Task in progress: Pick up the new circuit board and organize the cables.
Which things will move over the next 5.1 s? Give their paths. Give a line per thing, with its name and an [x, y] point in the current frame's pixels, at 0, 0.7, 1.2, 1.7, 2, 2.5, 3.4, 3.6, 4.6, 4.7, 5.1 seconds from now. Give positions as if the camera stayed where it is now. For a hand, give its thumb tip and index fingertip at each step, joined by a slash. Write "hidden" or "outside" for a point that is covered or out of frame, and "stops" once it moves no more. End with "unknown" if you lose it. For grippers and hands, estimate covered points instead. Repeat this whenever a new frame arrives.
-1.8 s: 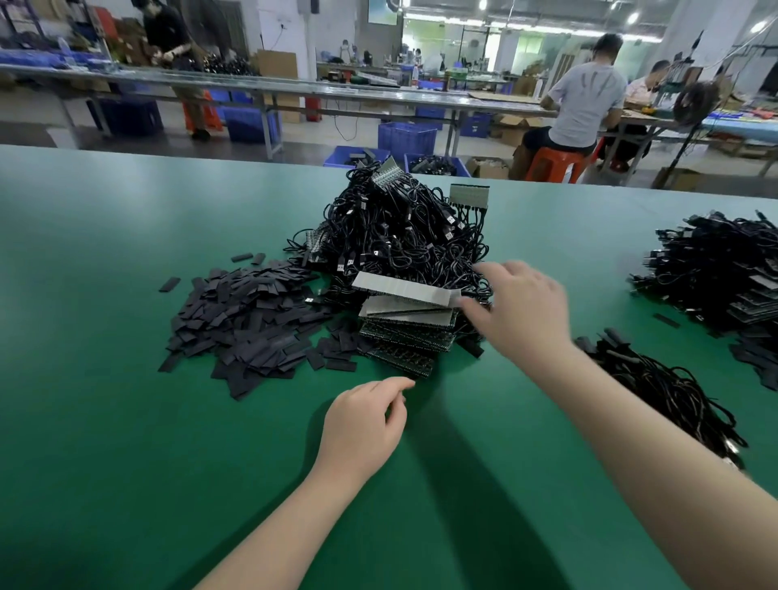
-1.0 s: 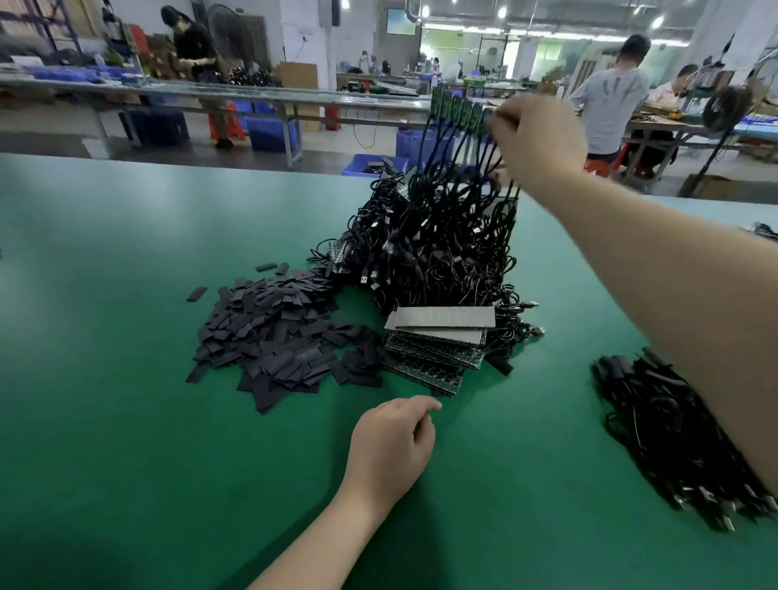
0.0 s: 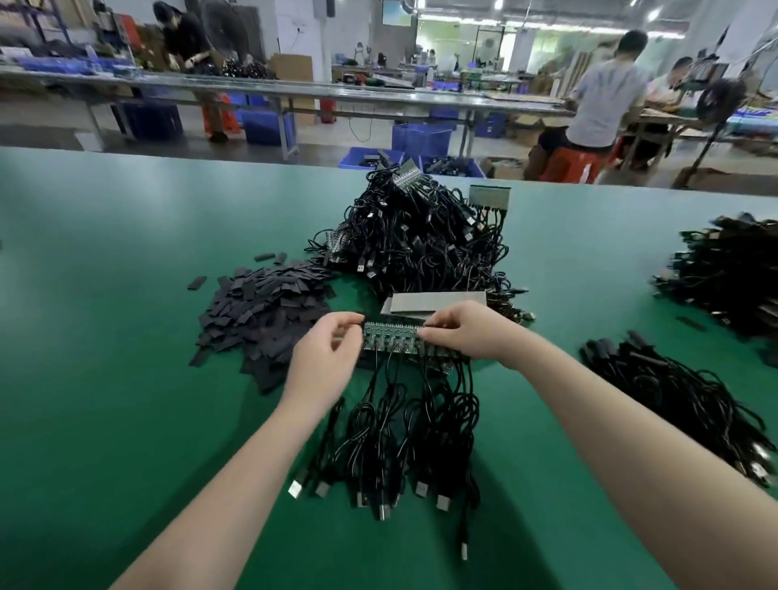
circuit board strip with black USB cables: [401, 414] [415, 447] [426, 464] [427, 469] [427, 470] [414, 467] stops
black USB cable with small board: hidden hidden hidden hidden [479, 489] [491, 291] [368, 365] [368, 362] [343, 396] [339, 401] [346, 397]
flat black tape sleeve: hidden hidden hidden hidden hidden hidden hidden hidden [427, 336] [453, 360] [462, 376]
left hand: [356, 325]/[364, 316] [393, 366]/[385, 346] [438, 373]/[435, 358] [430, 377]/[433, 367] [431, 373]/[432, 362] [410, 354]/[417, 343] [359, 349]/[371, 332] [365, 346]/[369, 335] [416, 336]/[427, 324] [439, 357]/[452, 348] [435, 376]/[436, 350]
right hand: [416, 330]/[418, 337] [439, 371]/[445, 351] [442, 379]/[441, 365] [440, 380]/[439, 382] [452, 376]/[451, 385] [493, 220]/[493, 224] [428, 397]/[422, 386] [432, 395]/[427, 390] [459, 377]/[453, 365] [454, 376]/[453, 362] [463, 373]/[463, 376]

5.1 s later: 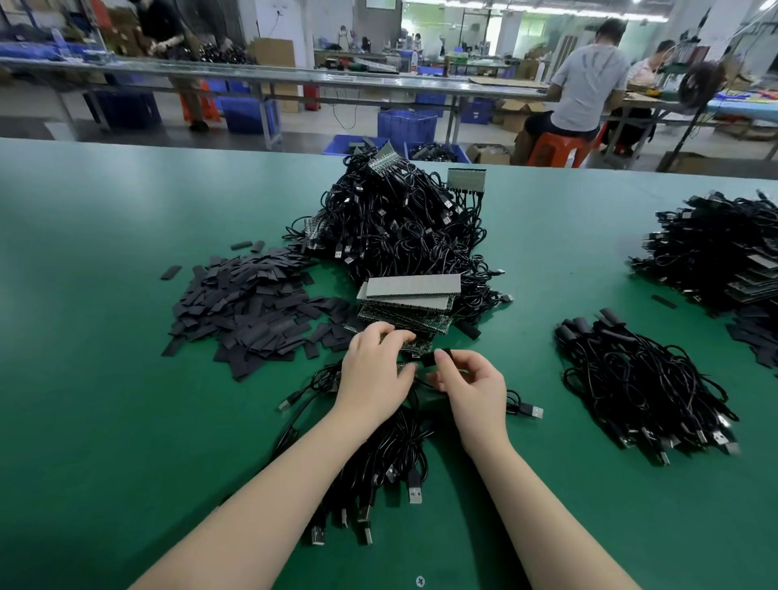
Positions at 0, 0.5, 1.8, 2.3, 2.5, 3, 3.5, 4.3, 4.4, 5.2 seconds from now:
black USB cable with small board: [322, 382] hidden hidden hidden hidden [301, 374] stops
flat black tape sleeve: hidden hidden hidden hidden [294, 334] [440, 340] [433, 359] stops
left hand: [411, 359]/[411, 333] [357, 350]/[382, 346] unknown
right hand: [437, 354]/[437, 358] [437, 359]/[444, 358] [293, 351]/[290, 339] [306, 339]/[305, 342] [304, 337]/[291, 328] [428, 345]/[440, 331] [428, 357]/[436, 353] [421, 362]/[423, 344] [420, 363]/[423, 345] [413, 368]/[417, 351]

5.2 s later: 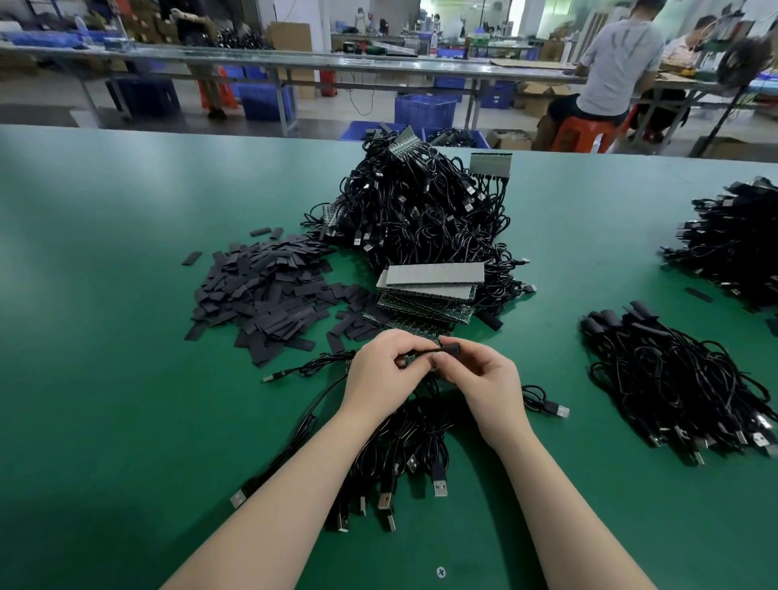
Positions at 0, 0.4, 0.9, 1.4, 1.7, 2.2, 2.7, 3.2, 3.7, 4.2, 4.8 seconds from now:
black USB cable with small board: [326, 360] [327, 362] [329, 361] [331, 361] [333, 360] [332, 360] [336, 362] [337, 363] [335, 363] [336, 363] [425, 350]
flat black tape sleeve: [449, 350] [470, 346] [466, 346] [463, 345] [457, 349] [458, 349] [458, 348] [451, 350] [439, 344] [442, 347] [471, 347]
left hand: [436, 355]/[442, 346] [434, 353]/[435, 331] [434, 354]/[442, 336] [432, 355]/[441, 338] [435, 356]/[441, 338] [439, 354]/[435, 342] [435, 357]/[442, 337] [435, 357]/[438, 334] [425, 354]/[430, 329] [422, 356]/[429, 313] [417, 351]/[433, 336]
right hand: [433, 358]/[439, 341] [456, 346]/[457, 343] [454, 346]/[455, 341] [453, 347]/[451, 342] [446, 352]/[446, 342] [447, 349]/[447, 343] [447, 350]/[447, 343] [440, 353]/[438, 346] [435, 356]/[446, 318] [430, 357]/[427, 357] [426, 354]/[423, 356]

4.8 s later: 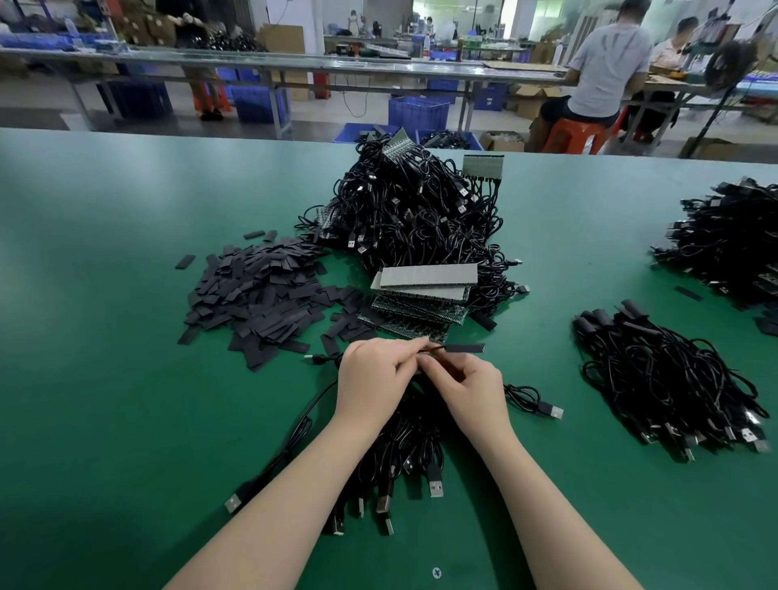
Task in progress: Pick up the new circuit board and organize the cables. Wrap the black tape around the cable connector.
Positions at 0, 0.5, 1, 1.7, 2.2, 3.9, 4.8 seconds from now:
black USB cable with small board: [419, 352] [415, 351] [652, 282] [665, 374] hidden hidden hidden
black USB cable with small board: [521, 398] [521, 398] [521, 398] [475, 369] [523, 398] [431, 258] hidden
flat black tape sleeve: [464, 348] [479, 345] [627, 243] [597, 319] stops
left hand: [411, 353]/[428, 337] [430, 354]/[408, 295] [411, 333]/[384, 291] [421, 351]/[415, 338] [415, 353]/[414, 327] [408, 330]/[383, 289] unknown
right hand: [421, 356]/[417, 358] [428, 344]/[423, 345] [651, 279]/[647, 288] [453, 359]/[455, 356] [425, 349]/[428, 352] [474, 250]/[483, 254] [348, 327]/[330, 316]

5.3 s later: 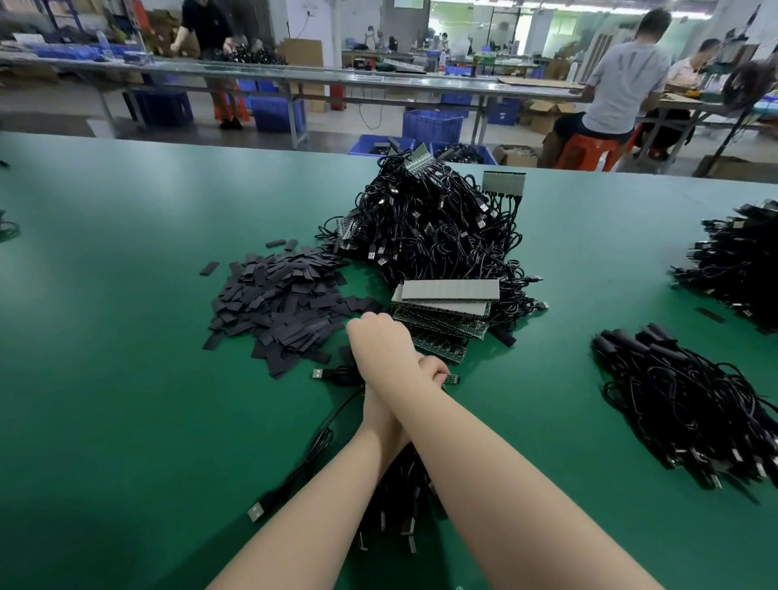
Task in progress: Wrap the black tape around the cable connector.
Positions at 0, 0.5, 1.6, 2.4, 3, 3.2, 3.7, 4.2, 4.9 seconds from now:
flat black tape sleeve: hidden [460, 316] [459, 358] [465, 358] [481, 353] [482, 352] [477, 355] stops
right hand: [372, 342]/[360, 338] [456, 321]/[467, 300] [460, 361]/[469, 339] [457, 363]/[460, 363] [473, 355]/[480, 353] [474, 355]/[482, 353] [468, 357]/[478, 356] [463, 360]/[473, 356] [463, 359]/[468, 356]

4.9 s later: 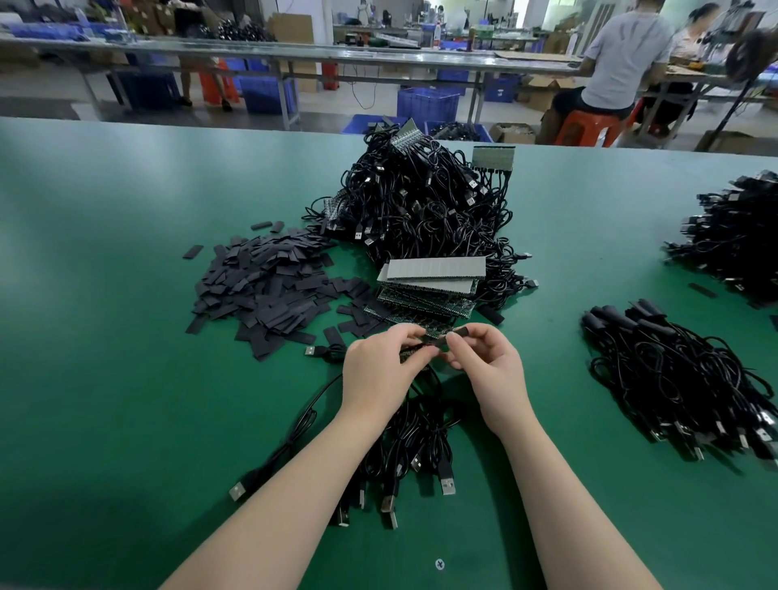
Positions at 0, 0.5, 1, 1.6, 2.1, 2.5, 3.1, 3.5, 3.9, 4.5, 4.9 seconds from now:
black USB cable with small board: [337, 353] [341, 352] [345, 352] [345, 352] [344, 352] [342, 352] [339, 354] [341, 353] [345, 351] [428, 347] [631, 286]
flat black tape sleeve: [457, 333] [457, 334] [458, 335] [452, 333] [447, 333] [445, 336] [439, 336] [439, 336] [451, 333] [486, 322] [632, 236]
left hand: [436, 343]/[427, 333] [432, 344]/[431, 334] [437, 346]/[436, 348] [436, 347]/[439, 357] [430, 346]/[438, 348] [430, 348]/[434, 341] [424, 344]/[422, 353] [424, 346]/[423, 355] [432, 347]/[434, 345] [439, 348]/[438, 334] [424, 340]/[430, 327]
right hand: [448, 337]/[453, 334] [448, 338]/[454, 336] [449, 337]/[457, 339] [440, 344]/[455, 322] [433, 344]/[450, 318] [438, 344]/[450, 309] [429, 352]/[444, 308] [431, 350]/[444, 308] [438, 344]/[436, 354] [446, 339]/[441, 342] [628, 278]/[620, 288]

